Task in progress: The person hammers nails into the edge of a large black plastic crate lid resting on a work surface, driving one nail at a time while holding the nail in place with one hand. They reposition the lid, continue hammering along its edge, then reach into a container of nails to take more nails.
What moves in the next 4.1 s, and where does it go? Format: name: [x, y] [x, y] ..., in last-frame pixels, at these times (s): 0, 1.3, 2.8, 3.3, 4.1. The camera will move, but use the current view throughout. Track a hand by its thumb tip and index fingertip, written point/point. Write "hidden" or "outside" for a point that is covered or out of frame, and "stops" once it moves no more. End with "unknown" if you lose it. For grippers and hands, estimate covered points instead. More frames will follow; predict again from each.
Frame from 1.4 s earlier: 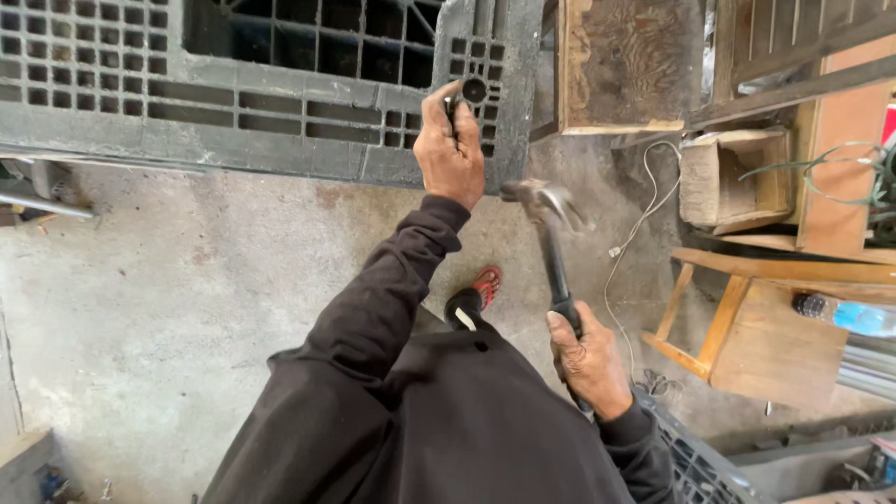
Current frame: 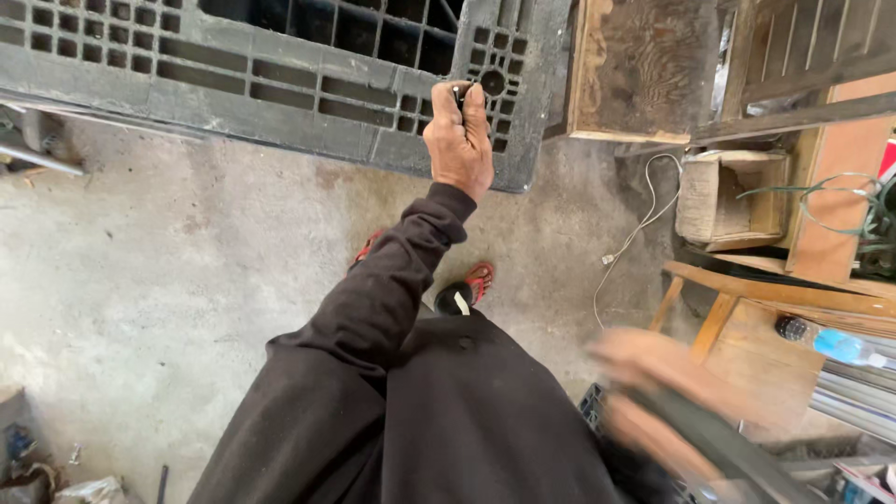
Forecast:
claw hammer with black grip: [728, 448] [522, 279] [469, 280] [469, 277] [467, 286]
bunch of nails: [459, 98] [433, 110] [440, 149] [435, 153] [445, 166]
steel nail: hidden hidden [463, 153] [444, 162] [467, 175]
left hand: [476, 91]/[471, 97] [452, 100]/[449, 112] [460, 159]/[464, 162] [440, 141]/[452, 149] [462, 188]/[468, 175]
right hand: [662, 351]/[633, 346] [520, 306]/[487, 324] [437, 317]/[434, 324] [438, 307]/[432, 314] [437, 320]/[432, 330]

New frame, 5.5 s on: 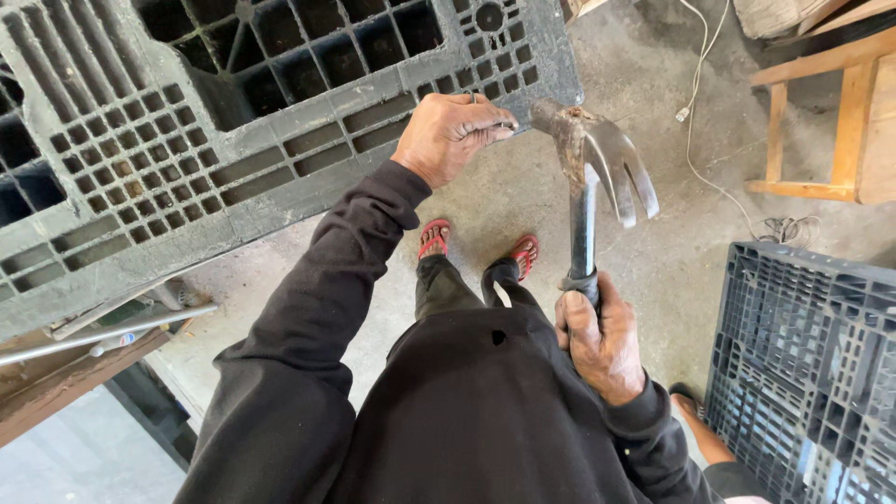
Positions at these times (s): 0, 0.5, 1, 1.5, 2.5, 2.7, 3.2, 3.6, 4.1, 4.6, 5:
claw hammer with black grip: [582, 224] [606, 234] [569, 215] [580, 206] [594, 186] [682, 135] [844, 91] [645, 148] [619, 153] [611, 181] [595, 163]
bunch of nails: hidden hidden hidden [407, 54] [399, 50] [392, 44] [385, 36] [383, 38] [382, 43] [395, 47] [402, 56]
left hand: [508, 135]/[511, 120] [507, 135]/[513, 120] [503, 130]/[510, 115] [422, 47]/[423, 32] [412, 36]/[398, 22] [399, 30]/[388, 19] [400, 20]/[397, 26] [386, 23]/[390, 30] [388, 16]/[392, 36] [402, 13]/[399, 50] [420, 42]/[431, 38]
right hand: [569, 290]/[563, 291] [578, 294]/[579, 289] [569, 280]/[571, 291] [578, 272]/[576, 279] [640, 245]/[646, 229] [678, 212]/[671, 215] [798, 214]/[724, 230] [683, 218]/[657, 234] [648, 217]/[639, 222] [607, 239]/[605, 250] [600, 238]/[593, 240]

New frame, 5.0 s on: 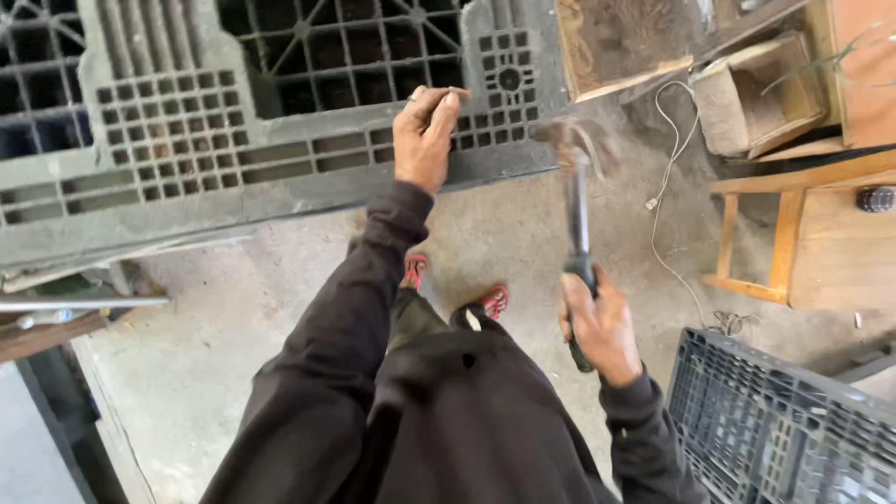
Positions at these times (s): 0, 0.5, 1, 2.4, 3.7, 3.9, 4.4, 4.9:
claw hammer with black grip: [578, 224] [573, 249] [573, 254] [639, 277] [605, 244] [819, 254] [825, 241] [716, 236]
bunch of nails: [437, 104] hidden hidden hidden [465, 106] [463, 108] [456, 100] [457, 100]
left hand: [454, 96]/[463, 95] [534, 169]/[533, 158] [530, 175]/[532, 163] [535, 182]/[541, 172] [473, 101]/[471, 94] [475, 99]/[468, 93] [467, 99]/[465, 89] [468, 93]/[467, 84]
right hand: [574, 288]/[568, 291] [562, 298]/[555, 306] [563, 302]/[556, 308] [604, 320]/[599, 318] [622, 308]/[611, 316] [772, 343]/[737, 347] [772, 323]/[743, 330] [673, 301]/[635, 302]

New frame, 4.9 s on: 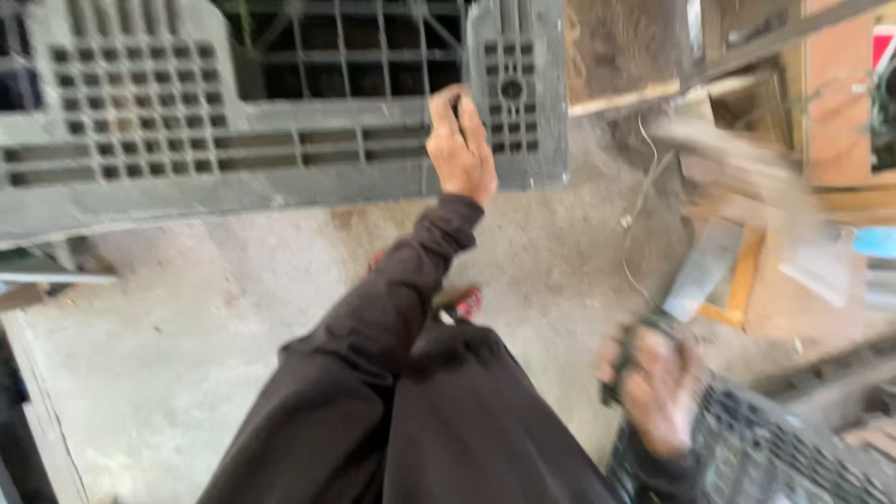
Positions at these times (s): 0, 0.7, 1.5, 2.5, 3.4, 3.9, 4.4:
claw hammer with black grip: [700, 273] [494, 286] [531, 369] [518, 360] [470, 269] [434, 322] [408, 290]
large black plastic crate lid: [245, 101] [245, 101] [245, 101] [245, 101] [245, 101] [245, 101] [209, 105]
bunch of nails: [456, 106] [473, 126] [464, 134] [469, 132] hidden hidden hidden
left hand: [468, 100]/[467, 91] [482, 117]/[488, 112] [481, 130]/[484, 125] [482, 129]/[482, 127] [506, 103]/[505, 90] [93, 218]/[153, 207] [30, 130]/[95, 161]
right hand: [654, 332]/[616, 329] [478, 310]/[465, 320] [493, 365]/[458, 337] [482, 351]/[448, 334] [469, 284]/[430, 293] [430, 367]/[440, 382] [390, 345]/[397, 350]

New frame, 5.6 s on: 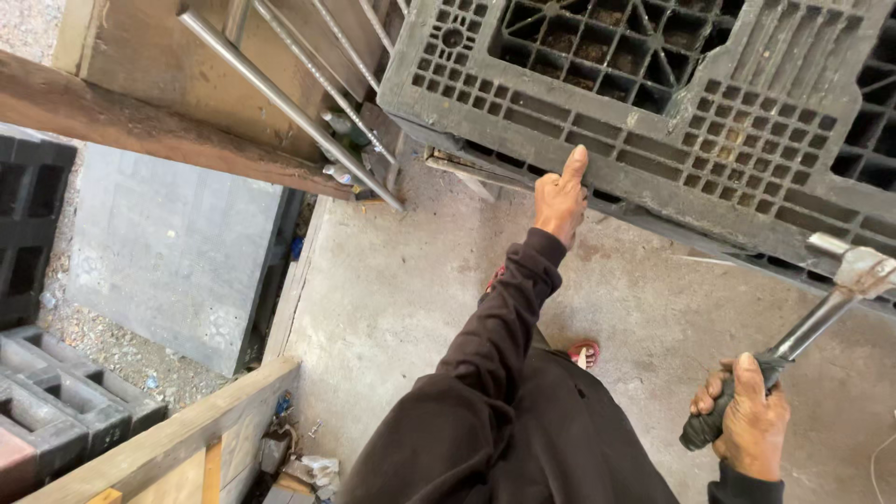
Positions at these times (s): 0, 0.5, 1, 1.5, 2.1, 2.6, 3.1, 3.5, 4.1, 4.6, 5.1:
claw hammer with black grip: [798, 340] [783, 324] [774, 325] [749, 325] [762, 328] [750, 362] [743, 371] [806, 402] [783, 380] [832, 399] [813, 381]
large black plastic crate lid: [686, 119] [707, 171] stops
bunch of nails: hidden [559, 280] [610, 334] [649, 327] [685, 277] hidden hidden hidden hidden hidden hidden
steel nail: hidden hidden hidden hidden [717, 272] [746, 259] [758, 259] [764, 269] [751, 262] [764, 268] [768, 267]
left hand: [585, 131]/[566, 186] [571, 253]/[590, 252] [621, 311]/[635, 309] [677, 307]/[671, 313] [719, 281]/[718, 276] [742, 269]/[747, 256] [751, 268]/[755, 257] [753, 276]/[758, 266] [753, 274]/[762, 265] [747, 256]/[769, 245] [750, 171]/[741, 147]
right hand: [744, 356]/[729, 364] [729, 337]/[725, 351] [720, 335]/[718, 348] [694, 332]/[687, 343] [726, 365]/[723, 369] [711, 392]/[712, 404] [714, 400]/[702, 407] [762, 445]/[746, 432] [776, 446]/[757, 447] [801, 450]/[773, 448] [817, 451]/[786, 441]

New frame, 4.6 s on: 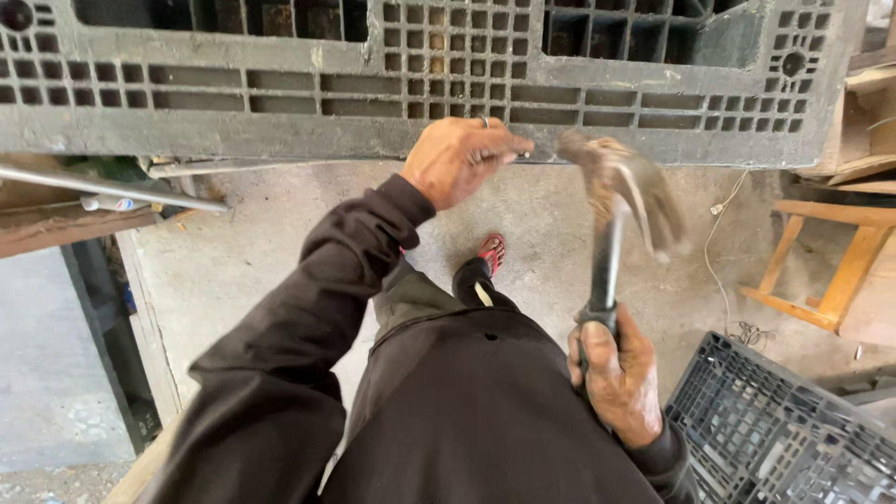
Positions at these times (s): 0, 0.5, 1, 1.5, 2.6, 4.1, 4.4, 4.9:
claw hammer with black grip: [606, 259] [593, 246] [685, 234] [838, 243] outside [521, 266] [513, 255] [518, 252]
bunch of nails: hidden hidden hidden hidden hidden [355, 200] [419, 148] [421, 138]
left hand: [511, 146]/[525, 127] [477, 53]/[462, 26] [454, 47]/[445, 23] [456, 40]/[453, 34] [448, 28]/[445, 37] [366, 165]/[373, 169] [451, 149]/[450, 140] [458, 141]/[460, 133]
right hand: [590, 318]/[578, 319] [605, 310]/[588, 307] [688, 304]/[639, 299] [764, 317]/[729, 297] [816, 399]/[768, 334] [492, 313]/[484, 312] [502, 291]/[495, 301] [505, 295]/[500, 307]

